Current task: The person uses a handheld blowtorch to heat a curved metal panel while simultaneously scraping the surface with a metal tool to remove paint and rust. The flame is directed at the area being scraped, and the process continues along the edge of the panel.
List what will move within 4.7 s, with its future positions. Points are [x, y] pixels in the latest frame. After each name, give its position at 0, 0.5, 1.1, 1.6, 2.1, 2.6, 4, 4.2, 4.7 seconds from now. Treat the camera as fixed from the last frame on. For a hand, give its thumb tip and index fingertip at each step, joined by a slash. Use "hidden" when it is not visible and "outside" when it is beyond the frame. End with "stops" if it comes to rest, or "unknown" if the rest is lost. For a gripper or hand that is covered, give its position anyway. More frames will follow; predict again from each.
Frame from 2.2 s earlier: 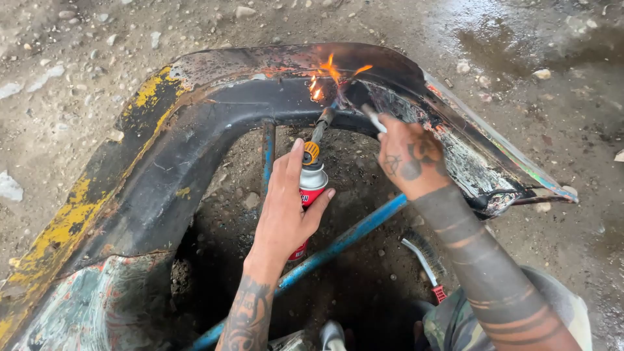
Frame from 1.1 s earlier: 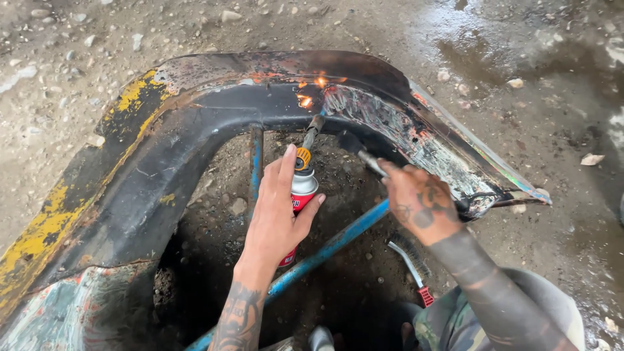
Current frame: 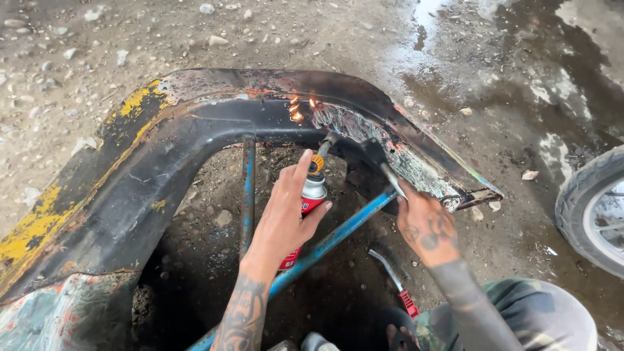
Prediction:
red gas canister blowtorch: [309, 197] [314, 197] [304, 195] [297, 192] [295, 192] [302, 189] [292, 175] stops
metal scraper with silver handle: [390, 175] [402, 181] [369, 152] [363, 151] [359, 152] [385, 164] stops
left hand: [328, 206]/[308, 149] [333, 207]/[313, 150] [323, 205]/[301, 148] [316, 201]/[291, 146] [314, 200]/[289, 146] [318, 199]/[298, 149] [308, 183]/[296, 130] stops
right hand: [399, 204]/[396, 186] [417, 206]/[411, 191] [377, 171]/[373, 158] [375, 168]/[368, 156] [371, 171]/[365, 157] [398, 185]/[396, 170] [394, 187]/[396, 171] stops

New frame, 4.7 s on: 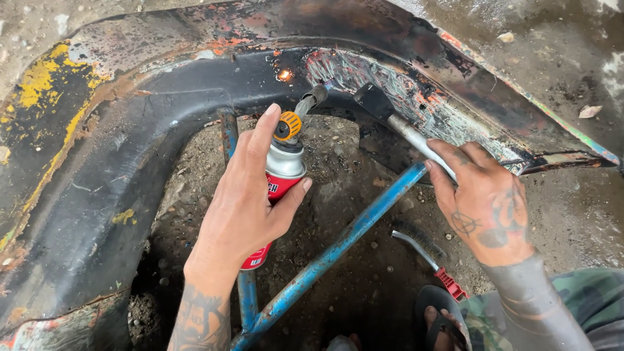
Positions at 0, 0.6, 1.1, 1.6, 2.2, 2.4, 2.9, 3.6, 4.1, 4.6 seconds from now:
red gas canister blowtorch: [280, 174] [280, 173] [281, 173] [280, 172] [277, 172] [276, 170] [275, 168] [273, 169] [268, 168] [274, 162]
metal scraper with silver handle: [408, 133] [408, 133] [402, 131] [392, 121] [378, 109] [360, 99] [374, 114] [375, 110] [370, 116] [369, 117]
left hand: [305, 181]/[273, 110] [304, 181]/[274, 110] [304, 180]/[274, 110] [304, 179]/[274, 110] [302, 178]/[272, 108] [301, 178]/[268, 109] [299, 176]/[266, 109] [298, 177]/[263, 107] [292, 176]/[259, 106] [297, 169]/[265, 100]
right hand: [430, 166]/[431, 142] [432, 163]/[432, 142] [424, 160]/[424, 140] [416, 152]/[414, 127] [400, 133]/[396, 113] [380, 128]/[381, 109] [397, 141]/[394, 120] [395, 138]/[392, 116] [393, 146]/[392, 123] [390, 143]/[388, 122]

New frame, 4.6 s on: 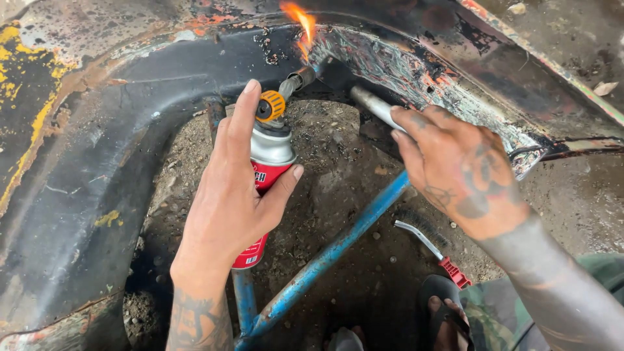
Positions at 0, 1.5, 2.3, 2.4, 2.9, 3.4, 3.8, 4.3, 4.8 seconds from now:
red gas canister blowtorch: [267, 162] [220, 160] [167, 184] [160, 187] [191, 187] [163, 193] [131, 198] [113, 199] [98, 199]
metal scraper with silver handle: [373, 104] [366, 78] [328, 85] [348, 86] [301, 92] [289, 95] [304, 113] [303, 122] [300, 124]
left hand: [293, 168]/[253, 90] [254, 164]/[174, 84] [205, 190]/[110, 97] [199, 191]/[105, 104] [225, 183]/[154, 120] [195, 189]/[120, 130] [169, 194]/[71, 145] [146, 193]/[39, 151] [134, 192]/[12, 156]
right hand: [397, 134]/[394, 109] [385, 105]/[382, 79] [347, 109]/[343, 87] [366, 110]/[362, 92] [327, 119]/[325, 97] [316, 123]/[311, 101] [328, 141]/[327, 119] [326, 151]/[325, 127] [323, 154]/[321, 130]

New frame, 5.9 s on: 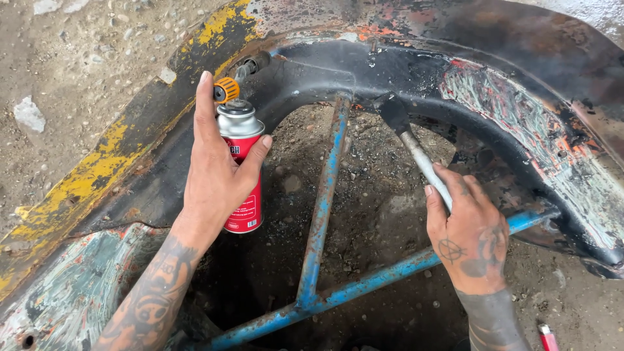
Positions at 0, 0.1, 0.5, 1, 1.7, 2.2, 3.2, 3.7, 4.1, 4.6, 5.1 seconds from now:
metal scraper with silver handle: [418, 154] [417, 153] [424, 144] [419, 136] [417, 138] [419, 140] [397, 126] [348, 101] [332, 100] [322, 92] [315, 100]
left hand: [264, 140]/[202, 80] [263, 140]/[201, 79] [264, 140]/[205, 77] [267, 140]/[212, 76] [270, 139]/[215, 77] [269, 138]/[215, 77] [269, 138]/[214, 75] [269, 137]/[214, 76] [270, 137]/[216, 75] [270, 138]/[216, 76] [268, 134]/[210, 71]
right hand: [428, 191]/[435, 167] [429, 191]/[436, 167] [436, 180]/[445, 157] [434, 172]/[441, 148] [434, 174]/[440, 151] [435, 175]/[441, 153] [414, 159]/[421, 138] [368, 126]/[365, 103] [347, 130]/[349, 105] [334, 121]/[335, 96] [329, 125]/[328, 104]

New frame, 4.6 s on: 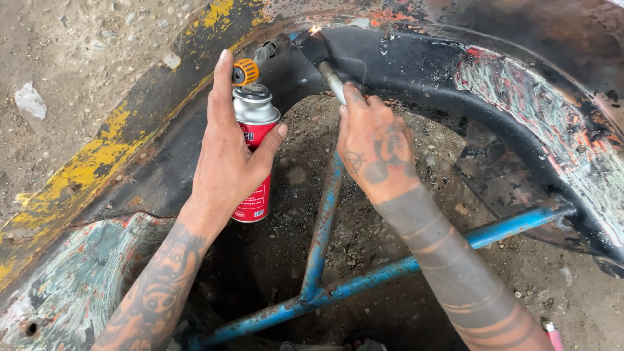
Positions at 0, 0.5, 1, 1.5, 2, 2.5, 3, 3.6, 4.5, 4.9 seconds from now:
metal scraper with silver handle: [333, 80] [326, 89] [315, 85] [317, 93] [321, 97] [311, 91] [333, 91] [349, 86] [340, 94] [335, 104]
left hand: [279, 127]/[224, 60] [277, 123]/[218, 54] [276, 125]/[222, 53] [277, 123]/[221, 55] [276, 124]/[220, 53] [275, 122]/[217, 51] [280, 126]/[226, 54] [286, 134]/[241, 61] [285, 132]/[240, 60] [283, 132]/[237, 58]
right hand: [346, 111]/[347, 85] [340, 115]/[340, 93] [328, 114]/[325, 96] [331, 123]/[327, 101] [333, 127]/[331, 104] [322, 123]/[323, 102] [344, 122]/[344, 111] [357, 117]/[361, 96] [350, 122]/[351, 106] [347, 128]/[351, 102]

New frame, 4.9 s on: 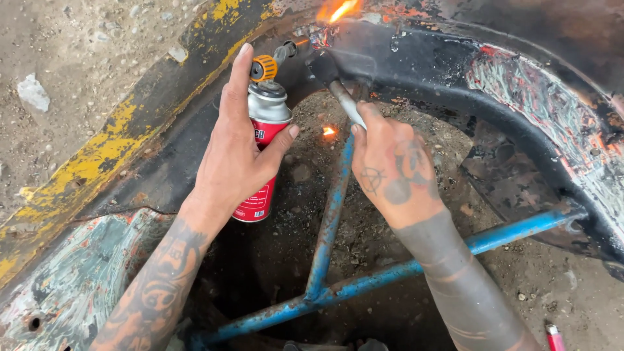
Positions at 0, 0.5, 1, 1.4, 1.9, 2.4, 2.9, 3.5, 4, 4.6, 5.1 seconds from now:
red gas canister blowtorch: [266, 122] [262, 120] [259, 118] [248, 116] [244, 114] [242, 111] [248, 115] [250, 114] [253, 117] [253, 115] [247, 112]
metal scraper with silver handle: [345, 100] [342, 89] [336, 88] [332, 82] [322, 88] [336, 81] [336, 96] [333, 95] [336, 90] [332, 79] [332, 87]
left hand: [291, 128]/[246, 51] [286, 125]/[241, 50] [284, 124]/[235, 44] [273, 120]/[224, 40] [269, 118]/[218, 36] [268, 118]/[215, 37] [274, 119]/[222, 41] [276, 120]/[224, 41] [277, 123]/[229, 45] [277, 122]/[227, 42] [270, 118]/[218, 38]
right hand: [357, 125]/[361, 99] [353, 118]/[353, 97] [348, 115]/[346, 97] [346, 111]/[343, 90] [338, 117]/[334, 94] [347, 112]/[348, 94] [352, 124]/[354, 104] [345, 122]/[345, 110] [348, 115]/[348, 102] [345, 113]/[350, 91] [342, 112]/[341, 100]

